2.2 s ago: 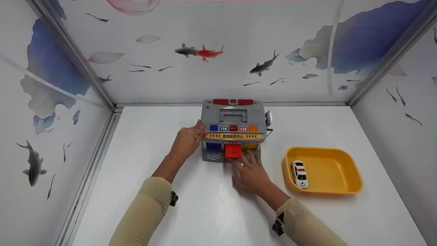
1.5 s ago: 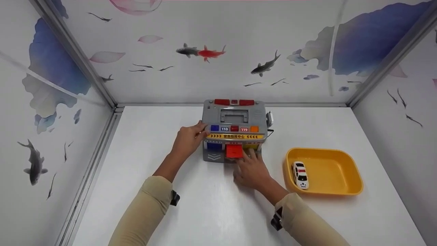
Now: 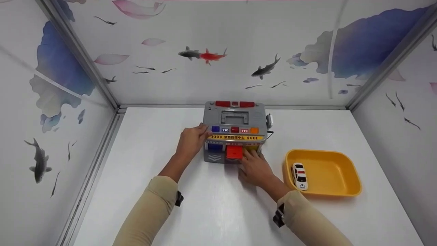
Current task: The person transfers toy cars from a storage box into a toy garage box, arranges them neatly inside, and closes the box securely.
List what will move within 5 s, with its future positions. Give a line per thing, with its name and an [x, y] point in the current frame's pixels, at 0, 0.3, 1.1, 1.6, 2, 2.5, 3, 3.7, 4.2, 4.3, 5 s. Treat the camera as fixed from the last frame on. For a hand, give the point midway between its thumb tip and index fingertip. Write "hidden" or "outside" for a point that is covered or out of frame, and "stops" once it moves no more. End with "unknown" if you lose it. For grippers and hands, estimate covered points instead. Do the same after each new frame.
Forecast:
right hand: [239, 162] [238, 161] [243, 165] [247, 160] [239, 150] [236, 147] [235, 145] [238, 142] [236, 144] [235, 146] [218, 143]

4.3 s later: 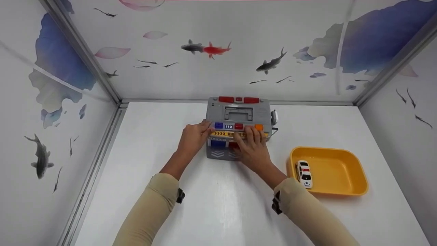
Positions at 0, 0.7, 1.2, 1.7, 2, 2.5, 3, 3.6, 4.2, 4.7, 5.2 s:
white toy police car: [305, 174] [305, 174] [305, 174] [305, 174] [305, 174] [305, 174] [304, 175] [304, 174] [303, 163] [289, 164] [272, 165]
right hand: [238, 143] [221, 140] [224, 137] [226, 144] [249, 150] [284, 158] [300, 172] [301, 175] [298, 166] [284, 167] [268, 168]

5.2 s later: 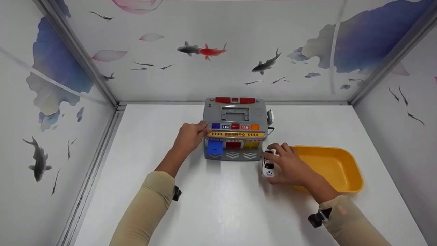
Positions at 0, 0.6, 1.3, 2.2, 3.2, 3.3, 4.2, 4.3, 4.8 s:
white toy police car: [268, 163] [249, 165] [232, 167] [217, 164] [214, 160] [214, 160] [212, 157] [212, 157] hidden
right hand: [265, 167] [247, 169] [229, 171] [217, 169] [217, 161] [217, 159] [219, 157] [220, 157] [223, 157]

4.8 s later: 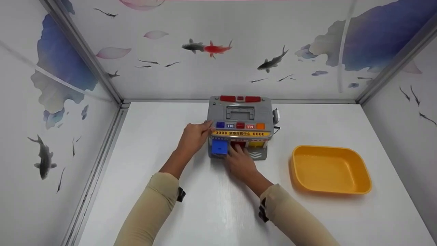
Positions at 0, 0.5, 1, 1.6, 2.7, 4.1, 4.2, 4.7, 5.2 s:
right hand: [227, 156] [227, 157] [228, 159] [225, 162] [225, 158] [223, 140] stops

